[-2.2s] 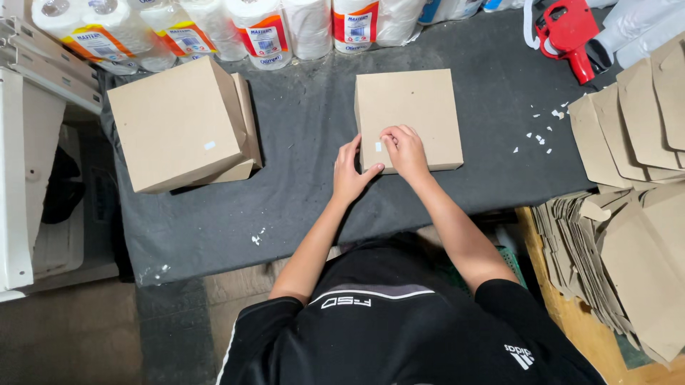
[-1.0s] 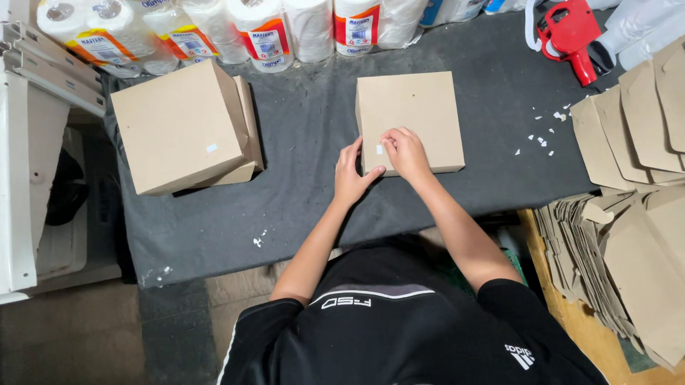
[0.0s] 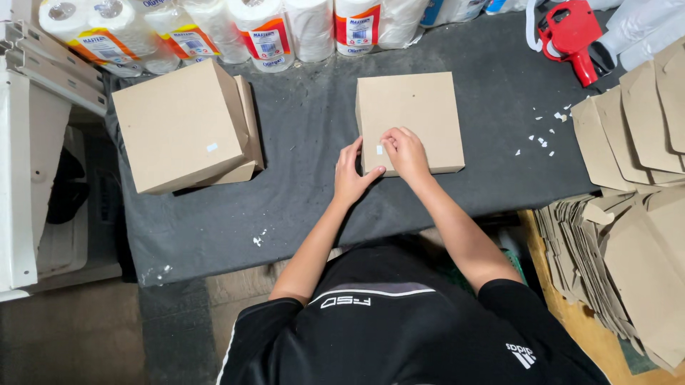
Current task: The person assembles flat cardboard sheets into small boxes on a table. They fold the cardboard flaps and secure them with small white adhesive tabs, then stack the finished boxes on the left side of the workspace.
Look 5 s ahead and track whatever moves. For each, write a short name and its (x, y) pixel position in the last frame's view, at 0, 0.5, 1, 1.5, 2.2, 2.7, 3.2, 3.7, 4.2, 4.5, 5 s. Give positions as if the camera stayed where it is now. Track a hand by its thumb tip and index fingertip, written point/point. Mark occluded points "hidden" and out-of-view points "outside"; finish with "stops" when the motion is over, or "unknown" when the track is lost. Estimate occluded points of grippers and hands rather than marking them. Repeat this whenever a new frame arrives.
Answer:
left hand: (386, 172)/(361, 137) (386, 172)/(362, 138) (385, 172)/(362, 137) (386, 172)/(362, 138) (385, 172)/(362, 137) (386, 170)/(361, 136) (383, 148)/(377, 147) (382, 142)/(379, 145) (382, 144)/(386, 137) (380, 149)/(382, 139) (379, 147)/(381, 141)
right hand: (384, 142)/(384, 139) (387, 142)/(382, 135) (385, 143)/(384, 141) (384, 142)/(382, 140) (384, 143)/(384, 141) (392, 137)/(389, 134) (400, 132)/(399, 129) stops

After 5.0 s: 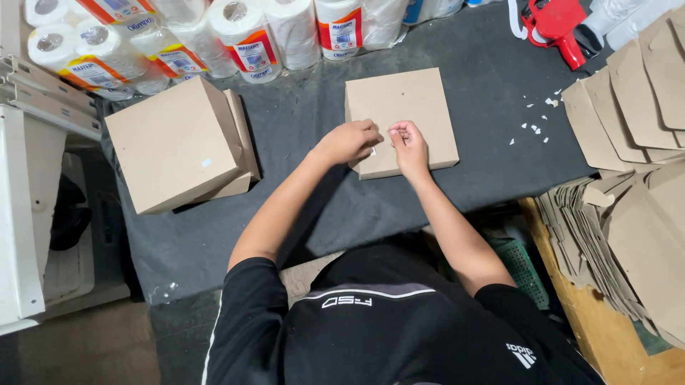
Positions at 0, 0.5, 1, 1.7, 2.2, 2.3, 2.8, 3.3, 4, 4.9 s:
small white adhesive label: (374, 151) (369, 142) (392, 149) (444, 148) (484, 145) (493, 145) (530, 147) hidden hidden hidden
left hand: (371, 149)/(372, 144) (371, 145)/(365, 140) (390, 149)/(391, 147) (441, 149)/(447, 147) (483, 146)/(487, 145) (492, 146)/(496, 145) (530, 151)/(528, 152) (556, 157)/(556, 156) (544, 139)/(550, 136) (519, 137)/(528, 134)
right hand: (393, 129)/(392, 126) (394, 133)/(391, 134) (399, 145)/(394, 154) (454, 145)/(447, 153) (493, 147)/(486, 154) (502, 146)/(495, 152) (537, 148)/(531, 156) (561, 152)/(556, 162) (564, 140)/(560, 152) (564, 143)/(560, 153)

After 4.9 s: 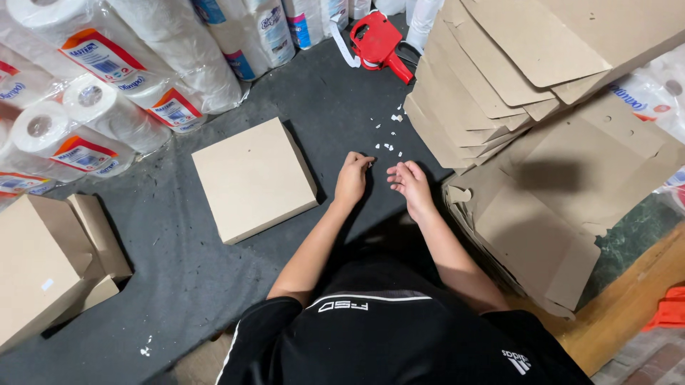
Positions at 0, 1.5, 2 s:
square brown cardboard box: (255, 180) (259, 166) (315, 102)
left hand: (366, 165)/(373, 160) (254, 226)/(205, 207) (278, 180)/(225, 141)
right hand: (399, 163)/(399, 173) (321, 178)/(324, 186) (391, 166)/(389, 174)

